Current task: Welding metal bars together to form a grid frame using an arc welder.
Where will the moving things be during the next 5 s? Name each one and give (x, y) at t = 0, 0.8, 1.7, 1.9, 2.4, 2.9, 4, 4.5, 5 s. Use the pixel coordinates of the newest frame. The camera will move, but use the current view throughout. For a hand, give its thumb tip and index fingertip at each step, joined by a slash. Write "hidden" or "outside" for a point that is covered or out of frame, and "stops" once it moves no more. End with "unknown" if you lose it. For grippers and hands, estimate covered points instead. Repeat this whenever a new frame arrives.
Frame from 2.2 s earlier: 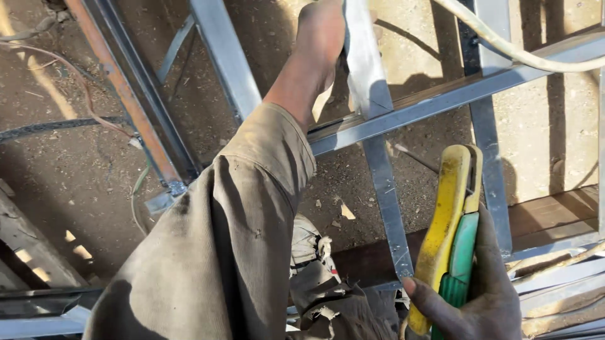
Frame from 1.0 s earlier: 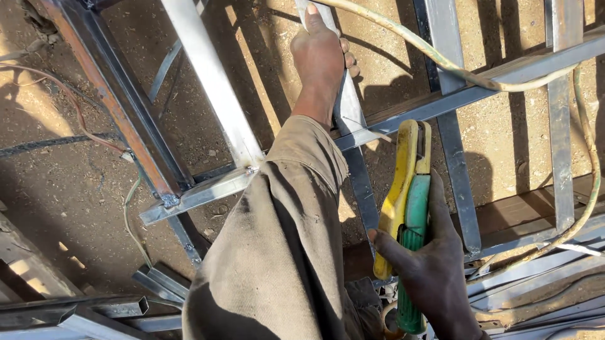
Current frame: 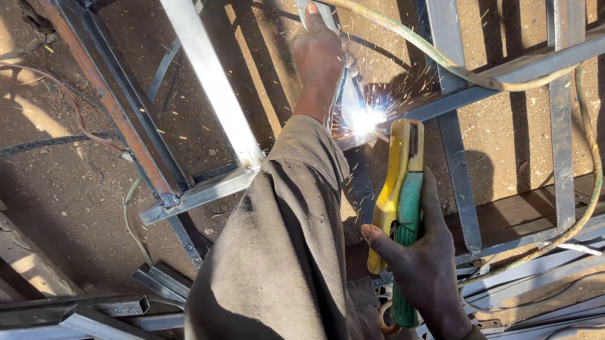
yellow and green electrode holder: (401, 208) (385, 213) (412, 214) (454, 228) (532, 237) (547, 238) (412, 228) (444, 237) (508, 175)
yellowish welding cable: (468, 76) (468, 76) (468, 76) (468, 76) (419, 160) (414, 160) (361, 176) (354, 204) (419, 197)
left hand: (308, 7)/(330, 38) (311, 7)/(337, 40) (307, 10)/(341, 41) (322, 10)/(286, 2) (440, 120)/(422, 113) outside outside outside outside
right hand: (366, 229)/(426, 166) (355, 242)/(406, 171) (375, 240)/(443, 180) (409, 248)/(486, 197) (480, 251)/(564, 217) (492, 253)/(578, 212) (389, 245)/(422, 225) (412, 257)/(450, 226) (478, 189)/(544, 144)

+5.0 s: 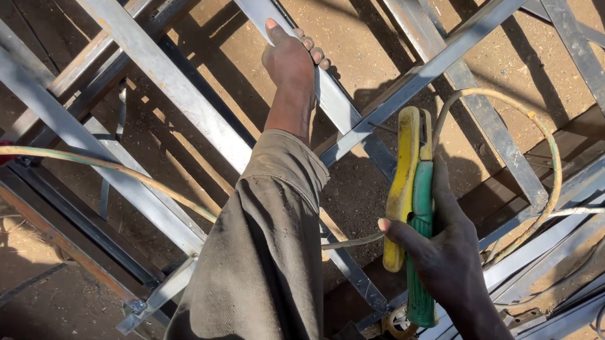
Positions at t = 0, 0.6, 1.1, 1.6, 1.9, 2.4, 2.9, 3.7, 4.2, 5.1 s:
yellow and green electrode holder: (412, 198) (405, 193) (402, 192) (404, 189) (398, 190) (388, 200) (383, 202) (381, 201) (427, 231) outside
yellowish welding cable: (336, 246) (343, 242) (343, 242) (343, 242) (343, 242) (343, 242) (343, 242) (343, 242) (335, 250) (582, 197)
left hand: (267, 22)/(303, 35) (271, 22)/(304, 35) (271, 22)/(306, 35) (273, 24)/(304, 38) (272, 24)/(306, 34) (272, 25)/(302, 38) (270, 22)/(304, 36) (275, 24)/(303, 37) (266, 15)/(294, 34) (410, 34)/(402, 56)
right hand: (385, 223)/(439, 156) (374, 213)/(427, 147) (371, 212)/(408, 149) (372, 215)/(432, 146) (367, 215)/(421, 146) (360, 226)/(412, 156) (357, 230)/(405, 157) (355, 229)/(404, 160) (396, 263)/(455, 192) outside

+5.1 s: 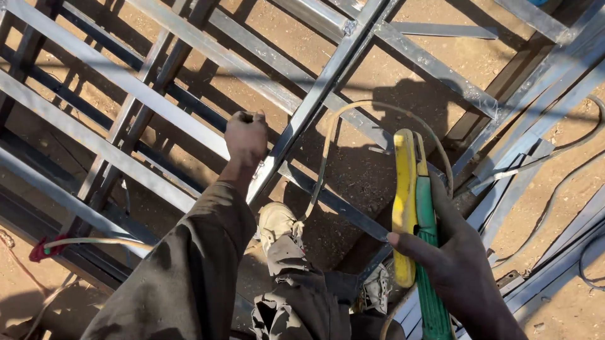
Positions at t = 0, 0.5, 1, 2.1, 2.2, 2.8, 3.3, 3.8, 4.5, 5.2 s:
yellow and green electrode holder: (416, 217) (368, 198) (330, 149) (312, 141) (307, 140) (311, 138) (310, 154) (307, 149) (308, 146) (314, 142)
yellowish welding cable: (312, 203) (301, 187) (284, 172) (276, 174) stops
left hand: (259, 110)/(261, 123) (216, 53)/(230, 66) (214, 52)/(238, 57) (214, 52)/(243, 60) stops
right hand: (391, 237)/(428, 172) (347, 215)/(384, 170) (310, 163)/(342, 112) (291, 151)/(318, 107) (289, 151)/(310, 105) (292, 156)/(325, 102) (291, 169)/(323, 121) (289, 169)/(322, 117) (288, 163)/(325, 113) (295, 158)/(326, 105)

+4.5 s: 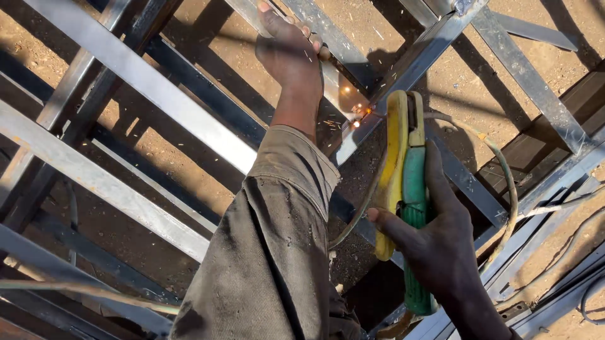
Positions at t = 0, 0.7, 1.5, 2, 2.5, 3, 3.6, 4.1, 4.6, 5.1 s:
yellow and green electrode holder: (405, 189) (408, 182) (496, 276) outside outside outside outside outside (37, 244) (111, 213)
yellowish welding cable: (347, 230) (347, 230) (280, 319) outside outside outside outside (61, 316) (129, 284) (129, 284)
left hand: (257, 6)/(295, 31) (258, 7)/(298, 34) (353, 200)/(360, 227) outside outside (14, 283)/(16, 277) (60, 225)/(26, 240) (61, 223)/(58, 234) (55, 224)/(38, 235) (55, 218)/(43, 227)
right hand: (372, 213)/(432, 141) (378, 202)/(429, 127) (500, 299)/(465, 260) outside outside outside outside outside (36, 289)/(67, 241) (128, 245)/(149, 210)

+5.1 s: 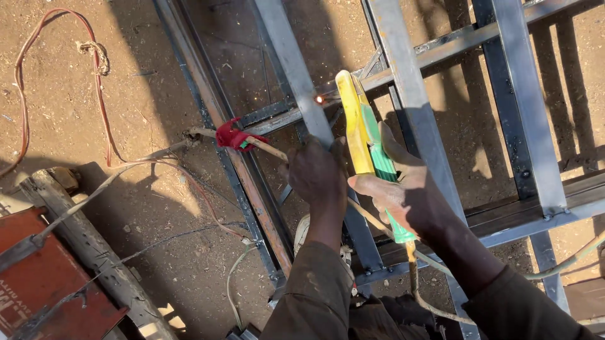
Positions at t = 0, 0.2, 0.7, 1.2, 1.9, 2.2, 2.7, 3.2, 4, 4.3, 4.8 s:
yellow and green electrode holder: (369, 154) (365, 155) (365, 154) (423, 127) (484, 110) (480, 111) (476, 111) (474, 112) (510, 101) outside outside
yellowish welding cable: (371, 218) (371, 218) (371, 218) (390, 230) (454, 253) (455, 252) (455, 252) (455, 252) (451, 253) (488, 263) outside
left hand: (341, 137)/(310, 138) (344, 144)/(313, 141) (342, 142)/(311, 138) (342, 141)/(321, 150) (426, 99)/(402, 125) (428, 99)/(403, 121) (430, 97)/(407, 127) (428, 99)/(409, 126) (428, 102)/(408, 123) (437, 95)/(417, 119) (447, 261)/(412, 247)
right hand: (385, 187)/(395, 166) (384, 193)/(395, 172) (392, 194)/(404, 174) (407, 162)/(443, 94) (470, 138)/(464, 90) (467, 138)/(473, 83) (463, 137)/(466, 84) (460, 141)/(488, 83) (493, 134)/(524, 65) outside outside

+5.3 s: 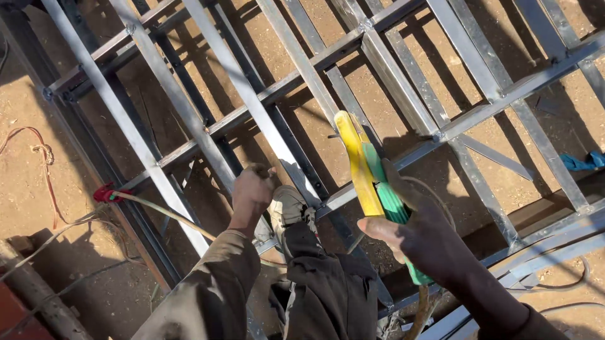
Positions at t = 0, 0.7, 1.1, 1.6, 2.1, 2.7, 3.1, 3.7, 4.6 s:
yellow and green electrode holder: (372, 189) (279, 113) (279, 112) (281, 114) (279, 110) (281, 115) (280, 117) (340, 74) (329, 77)
yellowish welding cable: (269, 263) (203, 200) (217, 205) (217, 205) (217, 205) (217, 205) (217, 205) (215, 181) (207, 176)
left hand: (275, 168)/(268, 171) (275, 115)/(272, 134) (275, 115)/(274, 133) (276, 116)/(276, 129) (277, 115)/(275, 135) (276, 115)/(273, 134) (274, 117)/(276, 127) (322, 87)/(305, 95) (331, 105)/(327, 108)
right hand: (359, 228)/(374, 153) (275, 131)/(286, 98) (275, 132)/(285, 96) (280, 138)/(287, 99) (279, 137)/(284, 93) (276, 136)/(286, 101) (275, 137)/(287, 102) (331, 91)/(349, 65) (323, 95)/(338, 63)

